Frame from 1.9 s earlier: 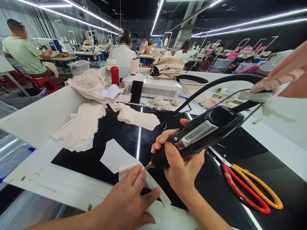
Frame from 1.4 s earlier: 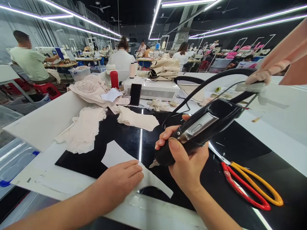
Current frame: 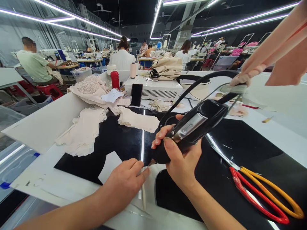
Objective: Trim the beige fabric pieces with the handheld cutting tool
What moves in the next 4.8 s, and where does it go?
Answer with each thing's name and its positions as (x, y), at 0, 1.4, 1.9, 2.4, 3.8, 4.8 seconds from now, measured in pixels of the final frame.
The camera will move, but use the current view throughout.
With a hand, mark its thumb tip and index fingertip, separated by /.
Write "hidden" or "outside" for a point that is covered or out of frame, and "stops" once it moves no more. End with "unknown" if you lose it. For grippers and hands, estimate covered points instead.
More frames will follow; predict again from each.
black handheld cutting tool: (192, 130) hidden hidden hidden (231, 165) (228, 162)
beige fabric piece: (134, 179) hidden hidden (132, 170) stops

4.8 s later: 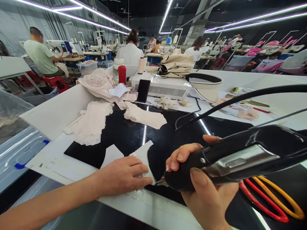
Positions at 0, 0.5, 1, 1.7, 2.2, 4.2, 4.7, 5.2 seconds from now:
black handheld cutting tool: (242, 158) (229, 143) (227, 140) (226, 144) (225, 144) hidden hidden (207, 140)
beige fabric piece: (137, 163) (137, 163) (138, 163) (139, 168) (140, 168) (140, 167) (139, 172) (138, 176)
left hand: (147, 180)/(151, 180) (143, 179)/(151, 179) (145, 182)/(152, 180) (144, 192)/(151, 177) (142, 194)/(148, 175) (143, 157)/(152, 165) unknown
right hand: (192, 161)/(205, 138) (183, 146)/(198, 129) (180, 142)/(195, 127) (180, 148)/(197, 129) (180, 148)/(196, 129) unknown

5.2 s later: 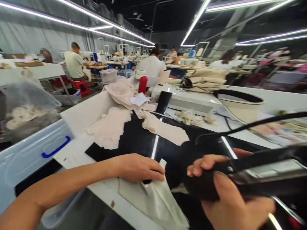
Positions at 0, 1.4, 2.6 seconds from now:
black handheld cutting tool: (257, 176) (245, 159) (294, 158)
beige fabric piece: (153, 195) (153, 200) (151, 205)
left hand: (150, 176)/(162, 183) (145, 177)/(164, 192) (168, 204)/(170, 198)
right hand: (208, 165)/(234, 154) (197, 153)/(222, 142) (258, 170)/(246, 153)

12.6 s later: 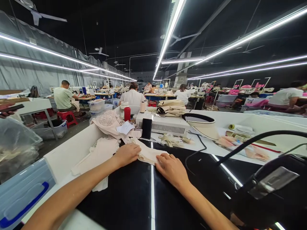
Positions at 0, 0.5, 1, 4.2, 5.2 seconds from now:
beige fabric piece: hidden hidden hidden (148, 220) outside
left hand: (137, 156)/(139, 154) (135, 151)/(137, 153) (142, 140)/(146, 139) (156, 192)/(143, 200) (163, 208)/(148, 214)
right hand: (158, 162)/(156, 160) (158, 159)/(155, 159) (151, 156)/(151, 150) (158, 225)/(145, 221) outside

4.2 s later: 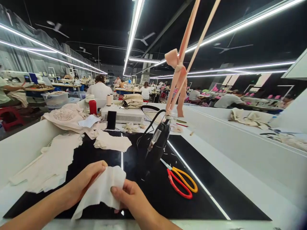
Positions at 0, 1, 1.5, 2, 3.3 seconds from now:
beige fabric piece: (105, 188) (103, 204) (108, 192) (104, 175) (115, 202)
left hand: (111, 166)/(102, 177) (115, 175)/(106, 185) (103, 186)/(97, 192) (78, 185)/(83, 190) (128, 200)/(131, 201)
right hand: (110, 188)/(105, 192) (108, 219)/(101, 215) (119, 170)/(115, 175) (116, 175)/(114, 176) unknown

